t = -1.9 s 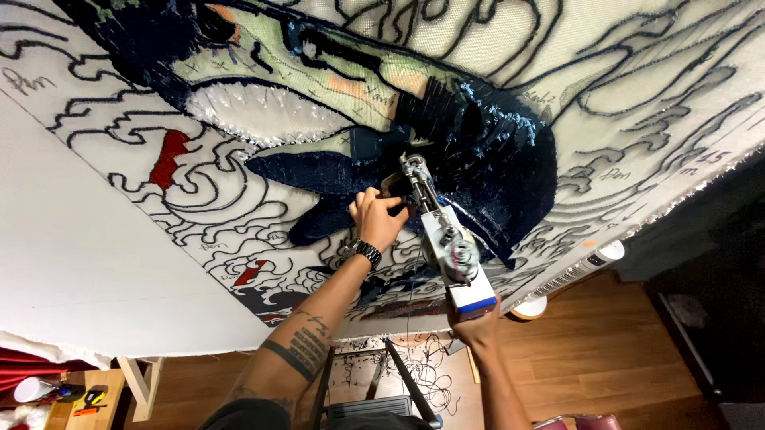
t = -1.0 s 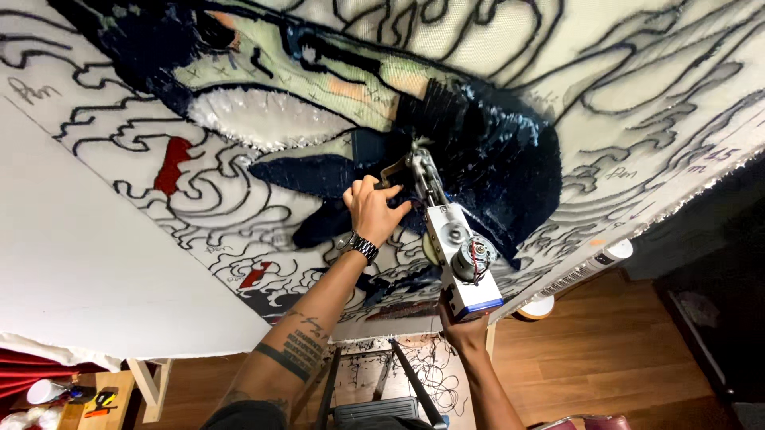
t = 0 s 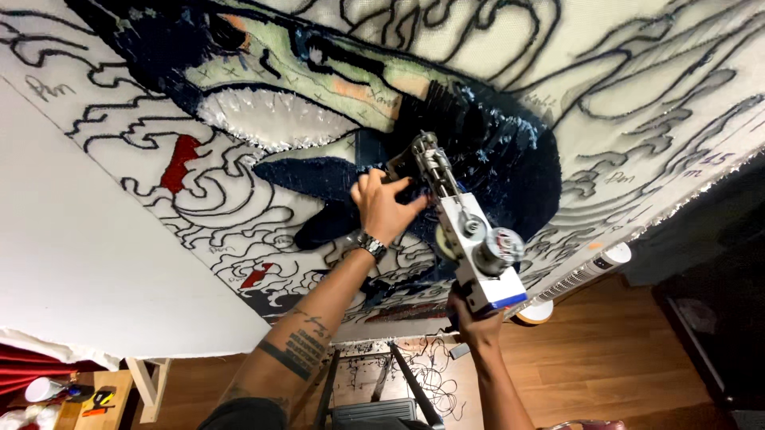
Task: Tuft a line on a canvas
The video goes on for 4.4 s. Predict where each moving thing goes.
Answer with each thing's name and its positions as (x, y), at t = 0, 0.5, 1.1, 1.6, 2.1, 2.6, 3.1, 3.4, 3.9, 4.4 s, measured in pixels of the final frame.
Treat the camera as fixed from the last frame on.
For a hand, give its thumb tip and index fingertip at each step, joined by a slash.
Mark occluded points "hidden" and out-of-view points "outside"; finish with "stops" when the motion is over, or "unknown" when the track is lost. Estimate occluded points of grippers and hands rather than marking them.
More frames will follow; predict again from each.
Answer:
white and blue tufting gun: (467, 232) (498, 268) (504, 288) (499, 289) (496, 290) (499, 294) (489, 277) (488, 271) (471, 247) (461, 240)
left hand: (426, 196)/(409, 183) (451, 221)/(448, 225) (457, 250)/(451, 249) (456, 254)/(449, 253) (463, 260)/(443, 248) (454, 253)/(448, 248) (450, 245)/(439, 242) (448, 243)/(439, 236) (436, 221)/(424, 215) (416, 213)/(408, 203)
right hand: (446, 292)/(462, 287) (486, 338)/(487, 321) (494, 360)/(491, 328) (488, 363)/(480, 333) (482, 365)/(480, 335) (480, 353)/(483, 332) (478, 346)/(480, 330) (477, 340)/(480, 331) (464, 306)/(472, 296) (442, 306)/(446, 309)

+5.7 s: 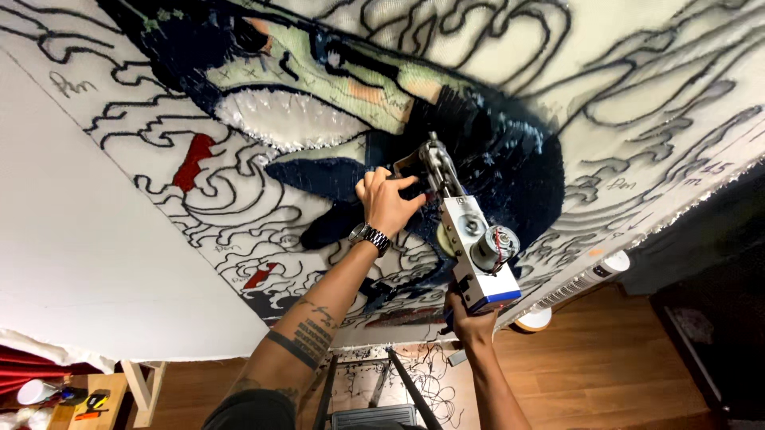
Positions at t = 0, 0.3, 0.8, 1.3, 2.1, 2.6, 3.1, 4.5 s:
white and blue tufting gun: (467, 231) (474, 229) (504, 274) (505, 289) (496, 286) (490, 273) (486, 261) (463, 236)
left hand: (424, 201)/(413, 182) (430, 202)/(418, 186) (459, 230)/(453, 232) (461, 254)/(456, 255) (455, 257)/(449, 257) (452, 247)/(447, 249) (450, 239)/(445, 240) (424, 206)/(413, 189)
right hand: (447, 296)/(453, 300) (450, 300)/(455, 305) (484, 344)/(486, 315) (497, 360)/(497, 338) (484, 353)/(487, 339) (482, 338)/(479, 318) (480, 328)/(483, 310) (452, 300)/(453, 291)

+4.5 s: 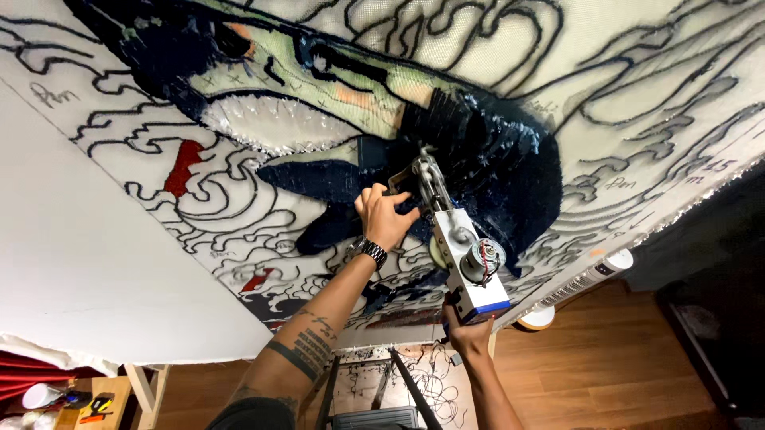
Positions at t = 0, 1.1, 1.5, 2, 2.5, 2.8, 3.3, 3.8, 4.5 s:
white and blue tufting gun: (458, 240) (472, 237) (497, 269) (502, 289) (492, 279) (489, 272) (462, 257) (461, 250) (456, 247)
left hand: (418, 210)/(407, 193) (430, 208)/(417, 190) (448, 224)/(447, 219) (460, 253)/(455, 251) (450, 251)/(446, 253) (450, 246)/(444, 247) (434, 231)/(432, 224) (427, 221)/(412, 205) (421, 213)/(408, 195)
right hand: (447, 306)/(449, 296) (450, 304)/(456, 306) (481, 340)/(496, 312) (491, 364)/(501, 338) (485, 353)/(487, 330) (482, 346)/(484, 322) (470, 324)/(483, 324) (454, 310)/(457, 300) (440, 317)/(460, 299)

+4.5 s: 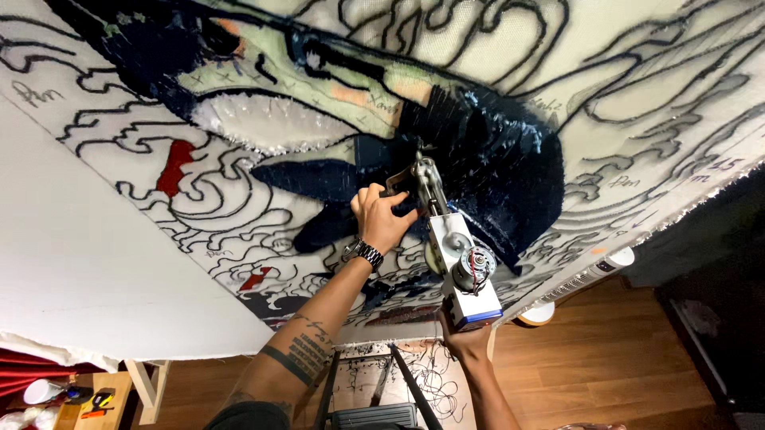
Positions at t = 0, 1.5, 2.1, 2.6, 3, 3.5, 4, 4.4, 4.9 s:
white and blue tufting gun: (454, 245) (497, 262) (507, 287) (494, 276) (490, 268) (455, 251) (457, 250) (460, 248) (465, 238)
left hand: (419, 210)/(405, 192) (441, 219)/(428, 220) (458, 244)/(455, 252) (454, 252)/(447, 246) (451, 247)/(446, 241) (423, 229)/(417, 216) (423, 223)/(406, 202) (419, 217)/(409, 197) (425, 213)/(412, 192)
right hand: (438, 315)/(458, 297) (482, 333)/(491, 315) (499, 363)/(499, 344) (485, 352)/(491, 327) (483, 341)/(485, 327) (449, 313)/(468, 325) (439, 317)/(444, 314) (444, 313)/(449, 316) (444, 309)/(453, 319)

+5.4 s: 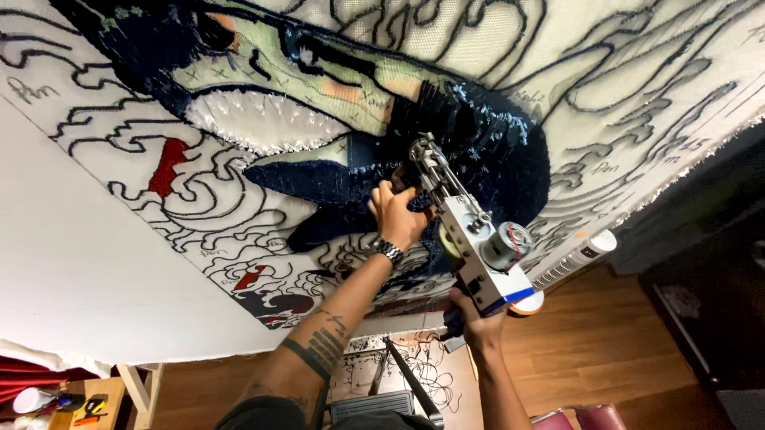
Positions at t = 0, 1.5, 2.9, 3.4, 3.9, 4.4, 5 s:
white and blue tufting gun: (471, 229) (478, 252) (456, 254) (440, 239) (463, 233) (440, 245) (453, 274)
left hand: (436, 213)/(419, 195) (438, 227)/(437, 227) (413, 223)/(404, 231) (418, 208)/(410, 201) (415, 204)/(405, 187) (404, 223)/(405, 204) (419, 235)/(413, 234)
right hand: (446, 293)/(453, 296) (471, 321)/(472, 304) (480, 323)/(491, 320) (464, 305)/(470, 300) (459, 294)/(463, 281) (448, 311)/(462, 307) (457, 341)/(464, 327)

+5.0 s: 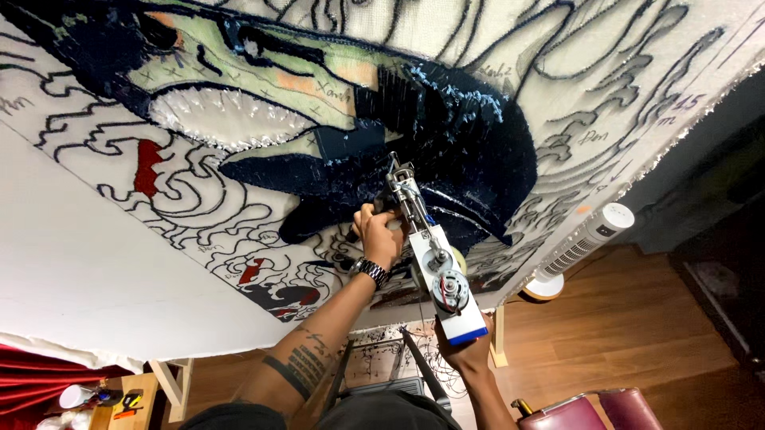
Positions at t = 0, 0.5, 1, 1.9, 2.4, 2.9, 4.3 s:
white and blue tufting gun: (434, 257) (435, 243) (434, 241) (436, 225) (429, 220) (422, 221) (442, 206)
left hand: (402, 221)/(396, 220) (402, 209)/(396, 203) (407, 209)/(400, 204) (397, 193)/(388, 187) (385, 190)/(378, 187) (364, 186)/(375, 173) (387, 178)/(387, 168)
right hand: (435, 323)/(442, 308) (432, 323)/(464, 293) (429, 319)/(452, 291) (419, 295)/(432, 278) (420, 289)/(425, 281) (413, 288)/(423, 272) (425, 280)/(435, 272)

